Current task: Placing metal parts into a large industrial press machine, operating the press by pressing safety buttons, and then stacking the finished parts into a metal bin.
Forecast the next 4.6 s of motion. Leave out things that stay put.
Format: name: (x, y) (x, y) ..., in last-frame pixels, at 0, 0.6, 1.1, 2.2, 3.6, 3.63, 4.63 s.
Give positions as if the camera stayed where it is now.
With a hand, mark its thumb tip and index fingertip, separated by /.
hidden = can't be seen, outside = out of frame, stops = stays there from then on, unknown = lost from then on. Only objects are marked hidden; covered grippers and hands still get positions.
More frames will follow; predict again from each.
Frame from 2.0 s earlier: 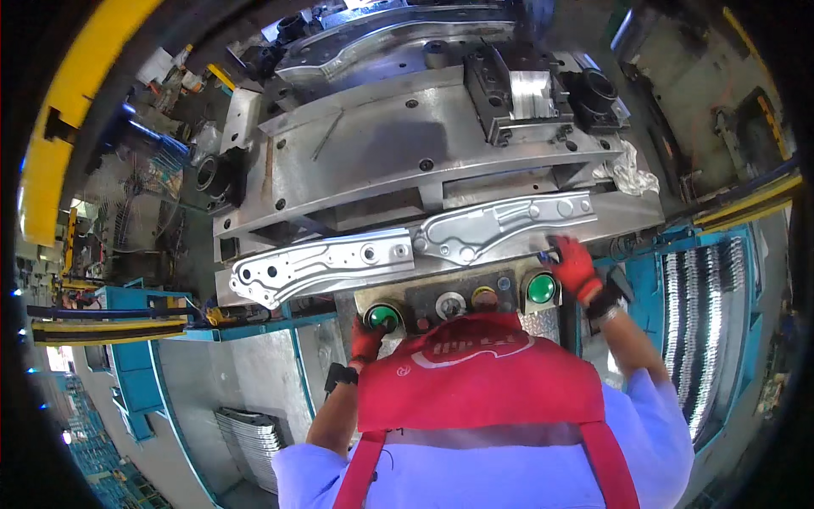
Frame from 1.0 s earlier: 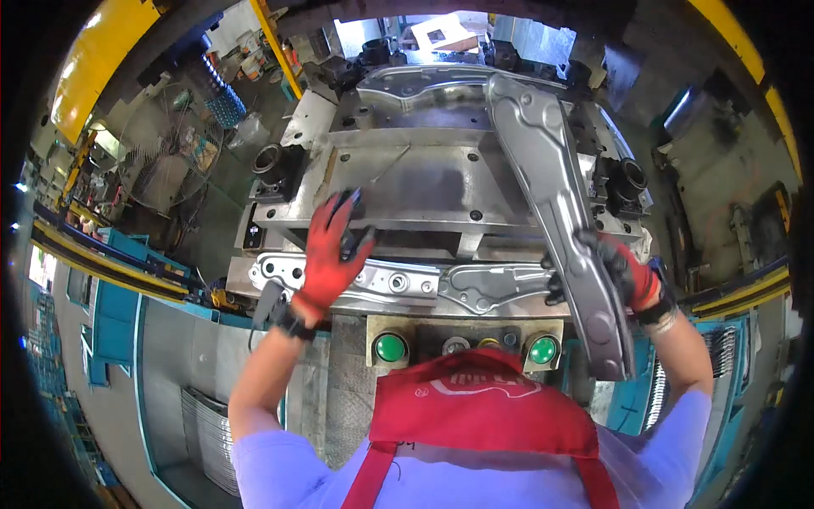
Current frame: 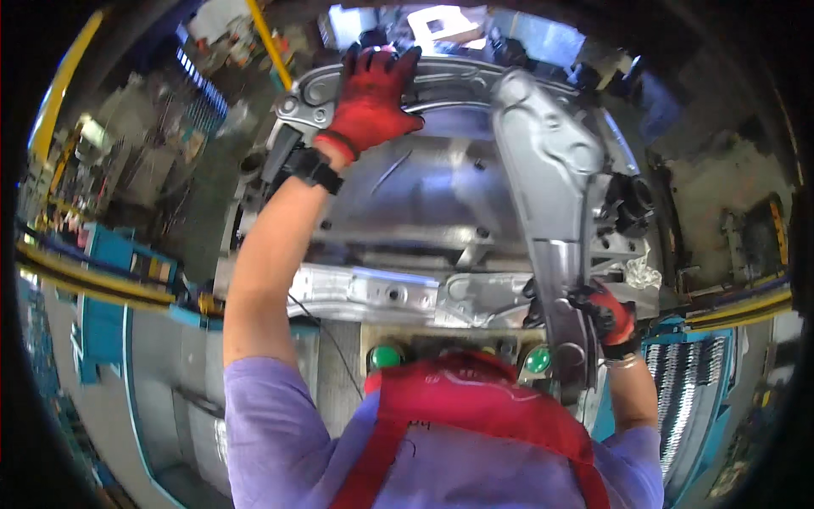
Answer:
stamped metal part: (439, 79) (342, 292) (351, 286) stops
stamped metal part: (553, 210) (586, 240) (535, 183) (444, 80) (472, 84) stops
stamped metal part: (493, 298) (493, 298) (493, 298) (493, 298) (493, 298) (493, 298) (524, 300)
left hand: (418, 118)/(418, 50) (320, 322)/(331, 278) (329, 310)/(326, 272) (314, 320)/(285, 294) (373, 361)/(357, 345) (375, 360)/(357, 344) (375, 360)/(365, 344)
right hand: (574, 308)/(559, 288) (589, 349)/(584, 303) (580, 267)/(617, 203) (497, 106)/(490, 63) (525, 362)/(559, 347) (526, 362)/(560, 348) (543, 311)/(548, 271)

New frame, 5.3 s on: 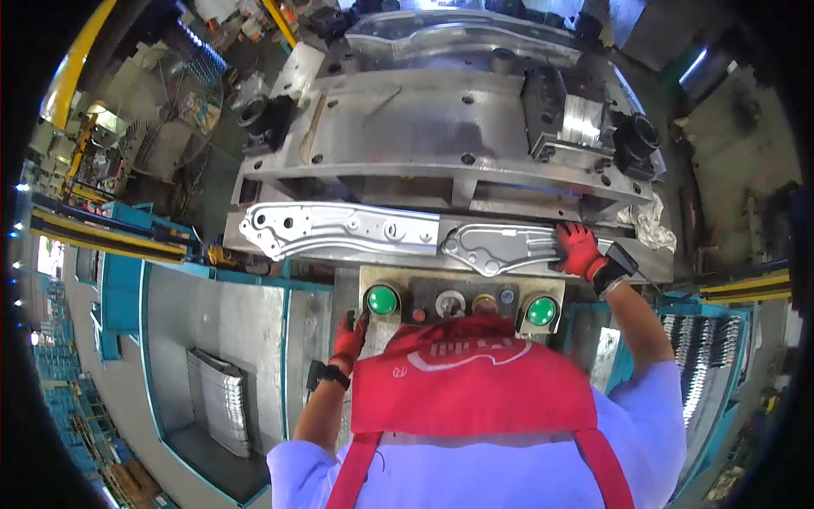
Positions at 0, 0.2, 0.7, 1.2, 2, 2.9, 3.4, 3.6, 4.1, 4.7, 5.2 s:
stamped metal part: (458, 28) (458, 28) (458, 28) (475, 24) (370, 148) (344, 231) stops
stamped metal part: (519, 246) (528, 244) (547, 150) (544, 162) (599, 183) (518, 243) (529, 246) (533, 244) (519, 235) (512, 246) (512, 246)
left hand: (359, 319)/(351, 311) (355, 316)/(347, 307) (332, 225)/(317, 192) (451, 45)/(445, 3) (336, 183)/(321, 112) (330, 255)/(330, 217) (332, 253)/(328, 207) (335, 251)/(329, 200) (336, 249)/(326, 203) (351, 241)/(337, 195) (343, 246)/(334, 196)
right hand: (559, 269)/(560, 223) (564, 272)/(569, 223) (601, 246)/(577, 220) (555, 162)/(540, 152) (576, 307)/(570, 271) (552, 323)/(555, 269) (563, 305)/(577, 252) (568, 288)/(580, 238) (556, 255)/(562, 220) (496, 255)/(499, 226) (407, 299)/(402, 282)

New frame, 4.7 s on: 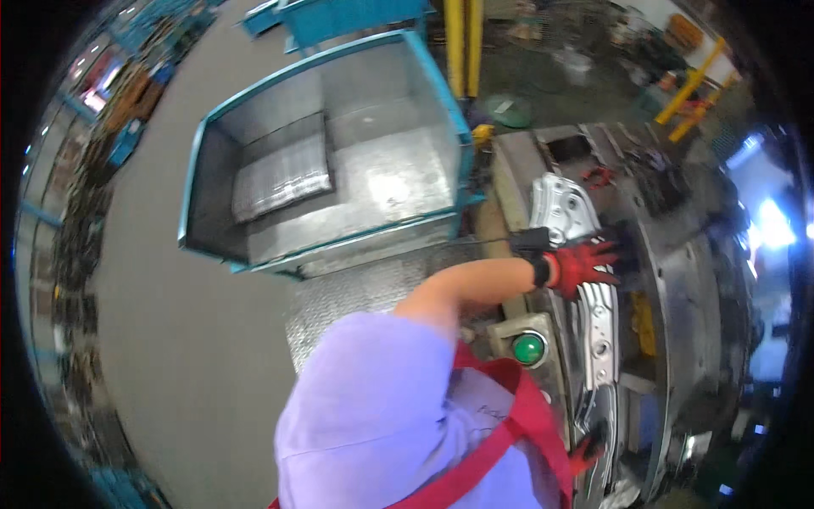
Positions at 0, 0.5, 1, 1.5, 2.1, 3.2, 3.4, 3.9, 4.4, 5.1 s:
stamped metal part: (590, 295) (590, 295) (583, 275) (565, 282) (550, 293) hidden hidden hidden hidden hidden
stack of stamped metal parts: (588, 298) (588, 298) (581, 275) (565, 282) (550, 290) (514, 349) (515, 352) (441, 281) (358, 200) (365, 203)
left hand: (573, 300)/(618, 282) (568, 295)/(615, 278) (570, 187)/(577, 171) (534, 193)/(542, 206) (497, 215)/(506, 229) (446, 286)/(469, 286) (417, 311)/(448, 297) (334, 296)/(361, 269) (286, 239)/(300, 222) (339, 248)/(348, 242)
right hand: (588, 419)/(609, 411) (544, 375)/(549, 358) (601, 303)/(587, 278) (593, 315)/(586, 287) (578, 329)/(583, 308) (509, 396)/(515, 373) (513, 398)/(515, 376) (479, 313)/(467, 296) (400, 212)/(390, 211) (386, 195)/(381, 198)

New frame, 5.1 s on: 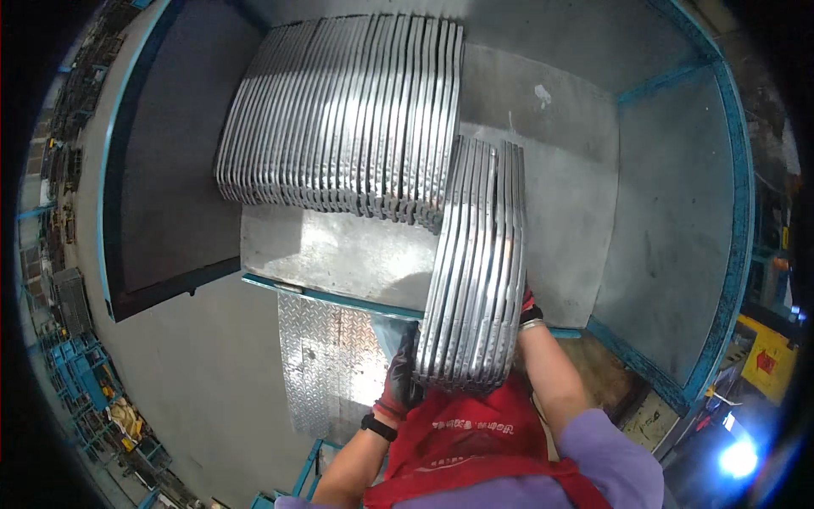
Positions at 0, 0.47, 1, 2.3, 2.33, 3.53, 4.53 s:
stack of stamped metal parts: (474, 261) (477, 239) (494, 132) (413, 207) stops
left hand: (412, 352)/(427, 333) (467, 369)/(463, 343) (434, 232)/(463, 215) (415, 267)/(451, 270) (419, 274)/(451, 279) (535, 484)/(543, 474) outside
right hand: (512, 258)/(498, 251) (512, 251)/(506, 241) (543, 123)/(530, 120) (533, 168)/(513, 167) (534, 170)/(515, 168) (437, 476)/(434, 467) (433, 505)/(429, 499)

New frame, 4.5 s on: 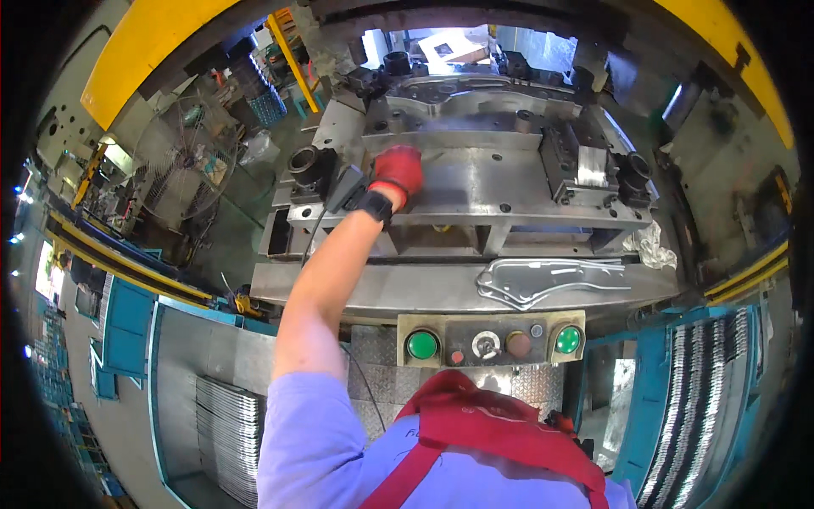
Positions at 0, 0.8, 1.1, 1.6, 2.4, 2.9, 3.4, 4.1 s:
thin metal rod: (430, 157) (380, 90) (381, 88) (387, 84) (381, 83) hidden hidden hidden
left hand: (414, 168)/(412, 162) (373, 95)/(367, 83) (379, 87)/(375, 74) (389, 83)/(382, 67) (379, 65)/(372, 57) (379, 65)/(370, 59) (392, 77)/(383, 76) (393, 79)/(383, 82)
right hand: (549, 413)/(544, 416) (556, 390)/(552, 394) (556, 392)/(553, 397) (547, 386)/(545, 389) (545, 384)/(543, 386) (543, 385)/(541, 385) (542, 391)/(541, 390) (547, 390)/(546, 384)

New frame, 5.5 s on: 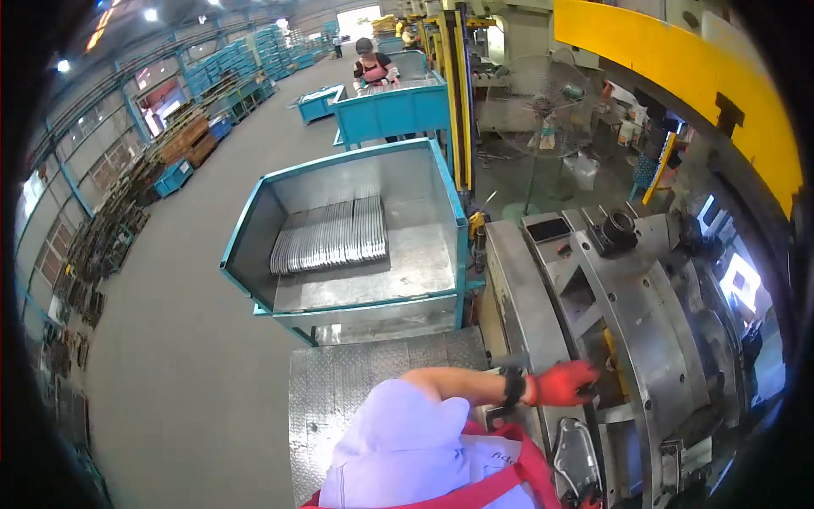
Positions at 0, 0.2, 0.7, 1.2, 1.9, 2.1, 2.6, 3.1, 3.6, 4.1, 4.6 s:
stamped metal part: (576, 461) (577, 461) (581, 467) (621, 448) (723, 303) (718, 310) (720, 316) (722, 327) stops
left hand: (592, 392)/(597, 373) (561, 440)/(549, 438) (548, 447)/(545, 446) (520, 371)/(523, 376) (541, 344)/(544, 349) (533, 341)/(537, 346) (534, 340)/(538, 338) (484, 387)/(494, 375) stops
right hand: (566, 502)/(590, 490) (566, 494)/(595, 481) (564, 501)/(607, 482) (587, 498)/(651, 472) (721, 353)/(752, 322) (721, 353)/(745, 326) (717, 351)/(742, 333) outside outside outside (548, 507)/(575, 507)

